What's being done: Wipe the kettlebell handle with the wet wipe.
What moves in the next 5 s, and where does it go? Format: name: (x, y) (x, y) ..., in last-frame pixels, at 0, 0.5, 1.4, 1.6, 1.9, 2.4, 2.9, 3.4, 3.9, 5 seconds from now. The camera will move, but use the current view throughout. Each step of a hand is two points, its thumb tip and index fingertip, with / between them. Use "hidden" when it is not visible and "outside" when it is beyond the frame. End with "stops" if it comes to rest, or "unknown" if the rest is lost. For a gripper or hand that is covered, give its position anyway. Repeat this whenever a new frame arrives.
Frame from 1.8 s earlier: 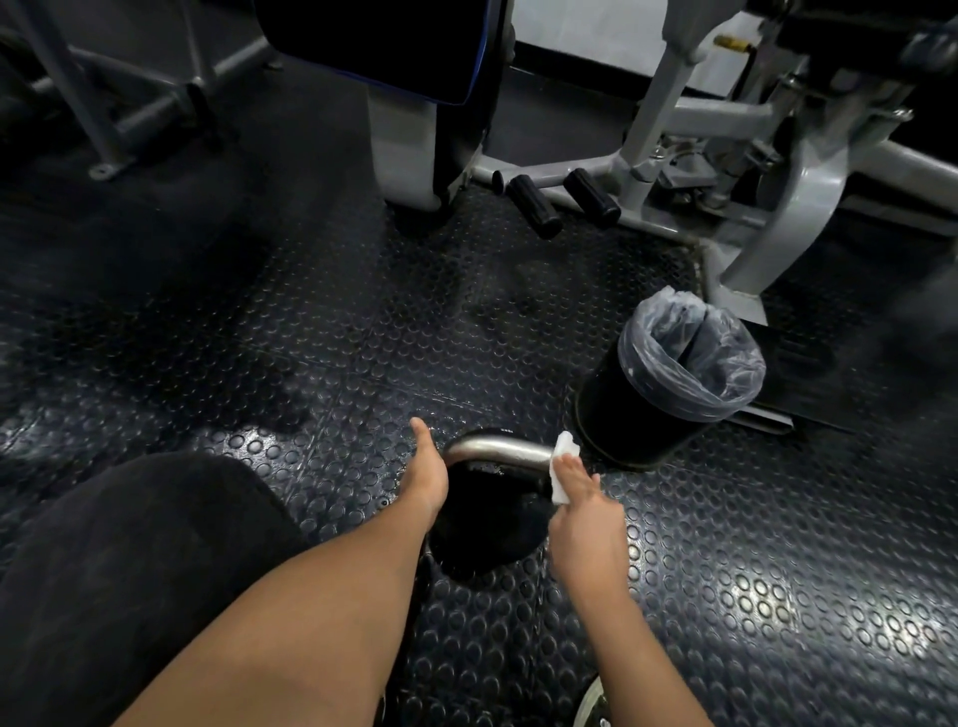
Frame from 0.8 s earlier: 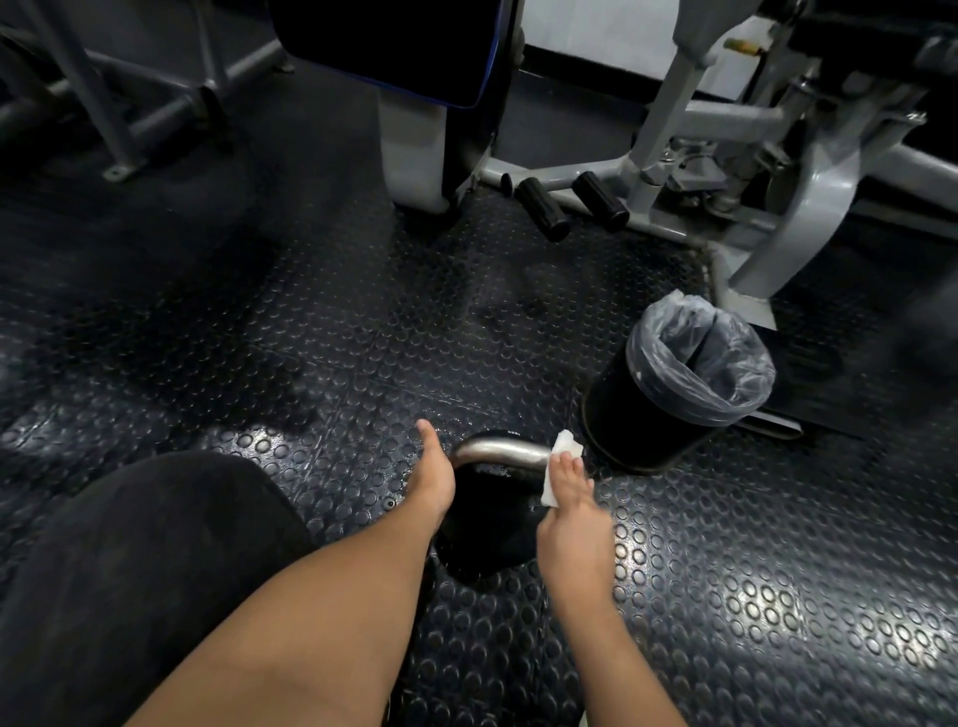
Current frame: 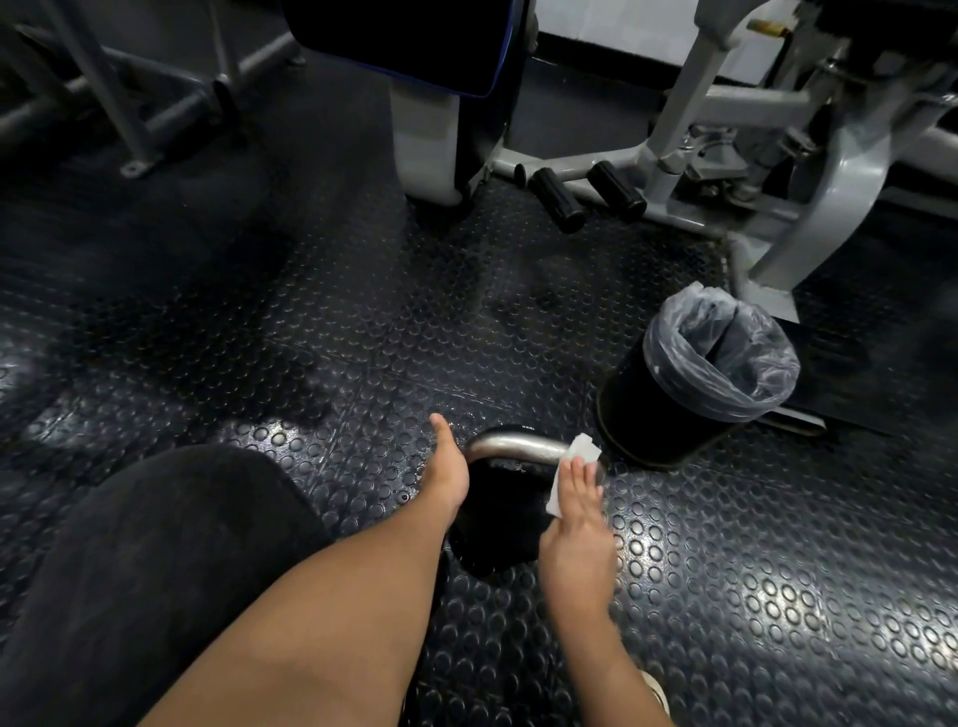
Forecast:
white wet wipe: (575, 466) (578, 480) (577, 475) (562, 482) (562, 487) (567, 489) (560, 477) (556, 485) (573, 488) (575, 489)
right hand: (559, 530)/(562, 465) (570, 536)/(566, 478) (572, 524)/(572, 472) (559, 535)/(555, 477) (557, 535)/(555, 482) (559, 536)/(564, 484) (552, 531)/(557, 474) (541, 531)/(554, 476) (562, 495)/(567, 494) (556, 494)/(557, 480)

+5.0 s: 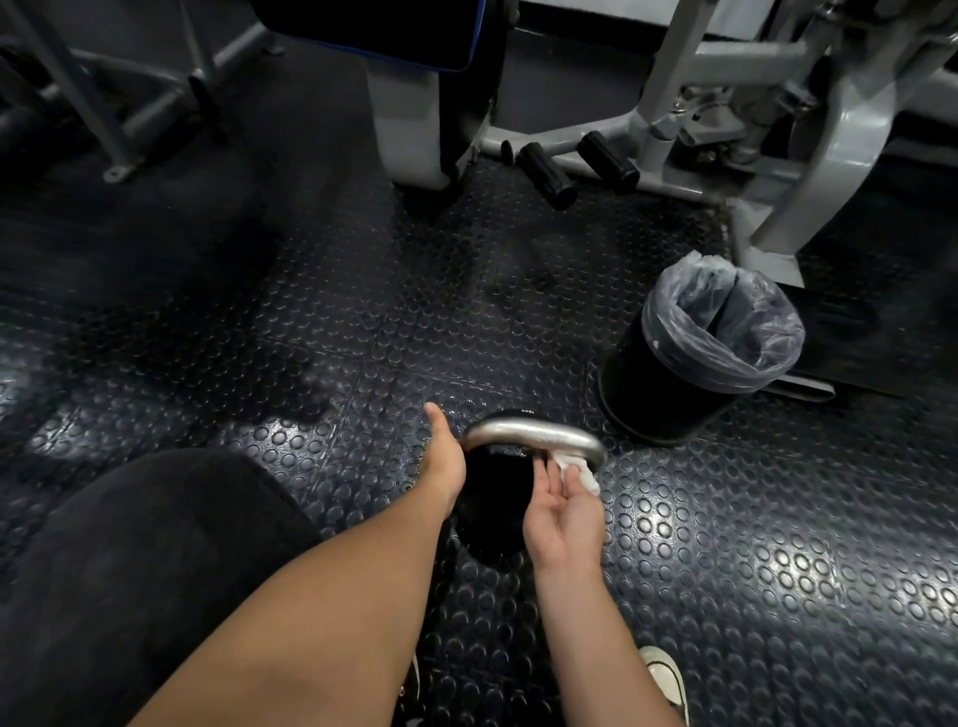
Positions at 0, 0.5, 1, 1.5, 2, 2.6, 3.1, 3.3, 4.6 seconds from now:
white wet wipe: (576, 471) (565, 467) (570, 469) (573, 471) (595, 465) (557, 412) (561, 410) (575, 413) (559, 432)
right hand: (558, 477)/(558, 463) (550, 480)/(548, 467) (557, 483)/(557, 474) (562, 487)/(559, 475) (590, 472)/(592, 464) (564, 410)/(547, 422) (581, 411)/(551, 423) (594, 413)/(569, 425) (588, 471)/(559, 415)

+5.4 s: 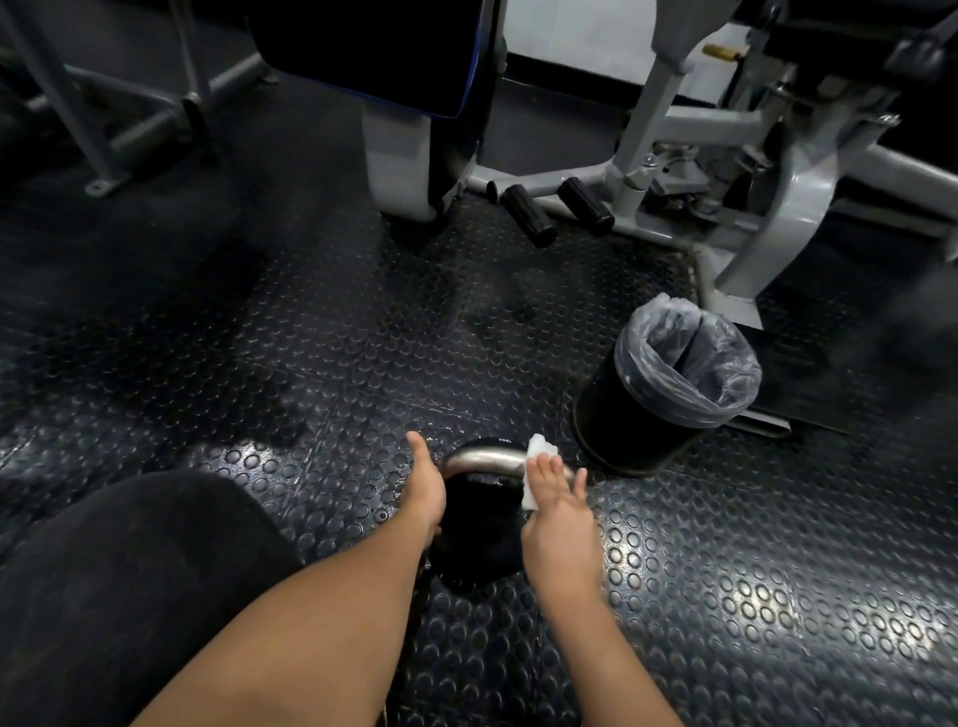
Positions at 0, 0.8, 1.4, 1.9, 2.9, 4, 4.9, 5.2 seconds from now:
white wet wipe: (536, 465) (531, 478) (543, 500) (537, 494) (530, 491) (507, 450) (509, 444) (524, 439)
left hand: (411, 422)/(434, 464) (412, 426)/(446, 471) (408, 427)/(431, 459) (409, 421)/(442, 461) (411, 423)/(439, 467) (408, 424)/(447, 467) (411, 423)/(459, 471) (410, 430)/(451, 474)
right hand: (553, 508)/(544, 445) (523, 562)/(521, 486) (537, 531)/(544, 488) (520, 505)/(519, 497) (510, 498)/(511, 487) (521, 469)/(522, 444) (524, 444)/(516, 456) (528, 436)/(530, 464)

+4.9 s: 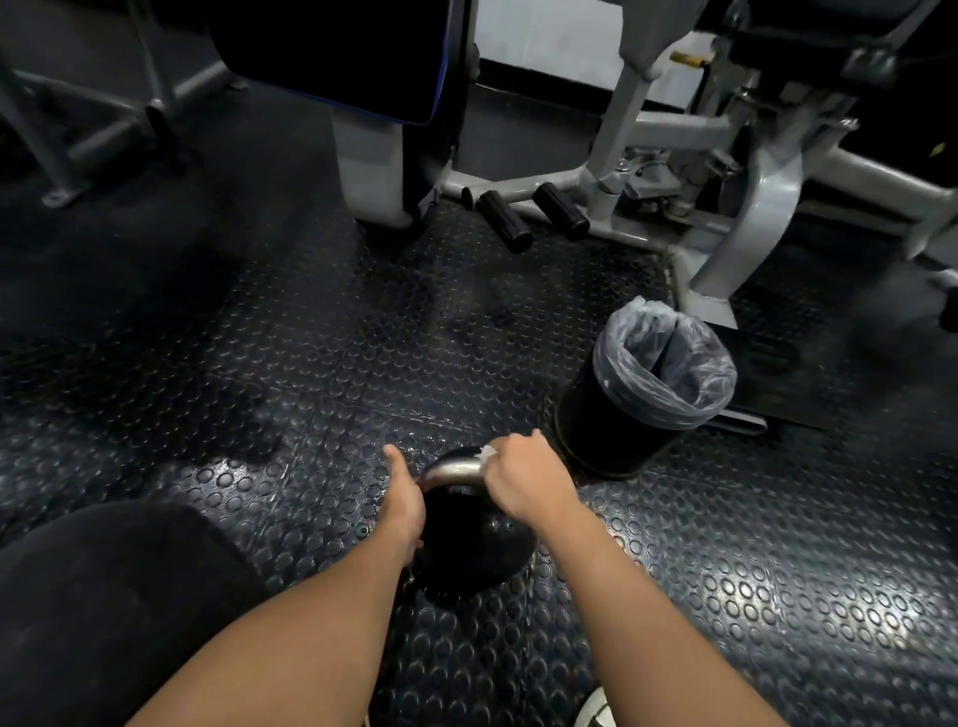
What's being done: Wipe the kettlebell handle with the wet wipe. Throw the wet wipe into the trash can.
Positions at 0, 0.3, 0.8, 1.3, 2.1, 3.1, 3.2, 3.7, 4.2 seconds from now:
white wet wipe: (488, 454) (503, 449) (494, 446) (497, 475) (512, 470) (533, 469) (540, 471) (570, 412) (701, 300)
left hand: (387, 437)/(439, 482) (387, 443)/(432, 486) (384, 438)/(424, 479) (384, 439)/(417, 477) (388, 440)/(417, 478) (396, 433)/(414, 475) (399, 428)/(418, 471) (448, 294)/(475, 335) (674, 193)/(642, 246)
right hand: (503, 454)/(495, 466) (507, 446)/(509, 474) (506, 448)/(499, 456) (517, 515)/(508, 469) (523, 500)/(525, 464) (553, 490)/(533, 449) (559, 492)/(531, 463) (582, 409)/(584, 419) (693, 297)/(701, 316)

